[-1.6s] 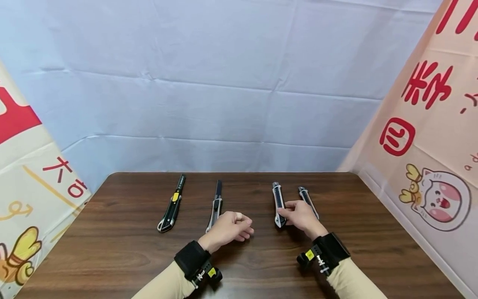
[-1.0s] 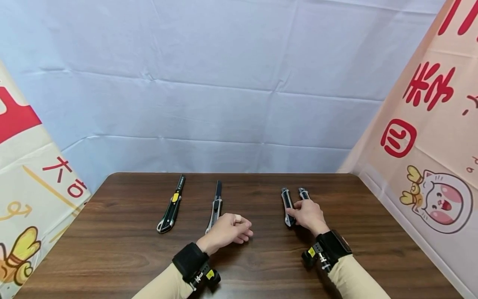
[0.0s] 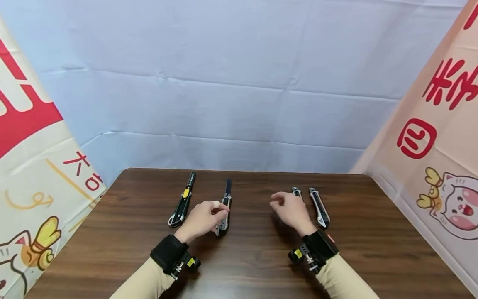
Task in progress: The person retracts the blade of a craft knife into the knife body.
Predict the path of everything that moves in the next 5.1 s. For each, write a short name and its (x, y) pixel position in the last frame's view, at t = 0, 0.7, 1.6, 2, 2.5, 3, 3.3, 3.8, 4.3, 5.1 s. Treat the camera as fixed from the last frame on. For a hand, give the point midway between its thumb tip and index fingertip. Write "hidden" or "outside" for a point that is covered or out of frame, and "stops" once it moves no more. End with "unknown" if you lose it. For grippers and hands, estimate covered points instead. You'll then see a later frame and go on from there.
silver and black craft knife: (226, 205) (226, 206) (228, 203) (237, 204) (241, 205) (248, 208) stops
left hand: (233, 211) (230, 219) (231, 219) (239, 219) (246, 222) (251, 226) (254, 228) stops
right hand: (277, 200) (247, 208) (245, 209) (245, 204) (246, 207) (252, 203) (254, 201) (254, 195) stops

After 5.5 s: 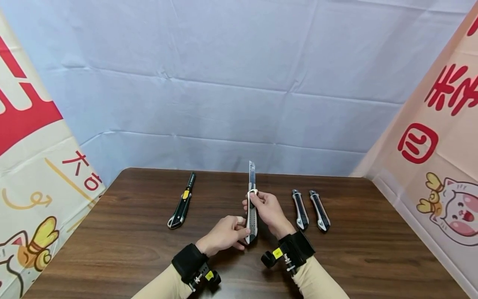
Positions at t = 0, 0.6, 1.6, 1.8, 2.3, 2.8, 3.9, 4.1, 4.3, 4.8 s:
right hand: (254, 194) (254, 196) (257, 199) (256, 200) (256, 200) stops

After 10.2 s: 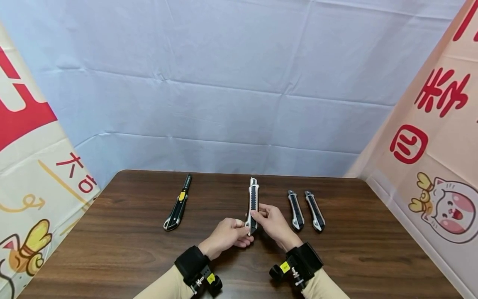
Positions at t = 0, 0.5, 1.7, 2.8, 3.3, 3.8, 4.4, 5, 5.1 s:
silver and black craft knife: (252, 207) (252, 207) (267, 209) (272, 210) (275, 211) (268, 205) stops
left hand: (257, 230) (256, 230) (269, 231) (264, 225) (249, 216) (202, 199) (187, 207) stops
right hand: (257, 208) (256, 208) (270, 211) (279, 210) (282, 202) (253, 202) (222, 211) stops

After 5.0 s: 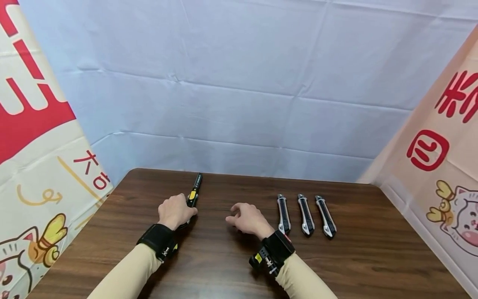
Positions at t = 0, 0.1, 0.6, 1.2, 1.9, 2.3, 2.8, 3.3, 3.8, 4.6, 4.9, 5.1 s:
black craft knife with yellow slider: (191, 202) (192, 200) (213, 204) (247, 211) (255, 215) (255, 214) stops
left hand: (196, 208) (197, 206) (218, 207) (250, 217) (255, 230) stops
right hand: (234, 215) (234, 214) (237, 210) (250, 203) (259, 204) (258, 199) stops

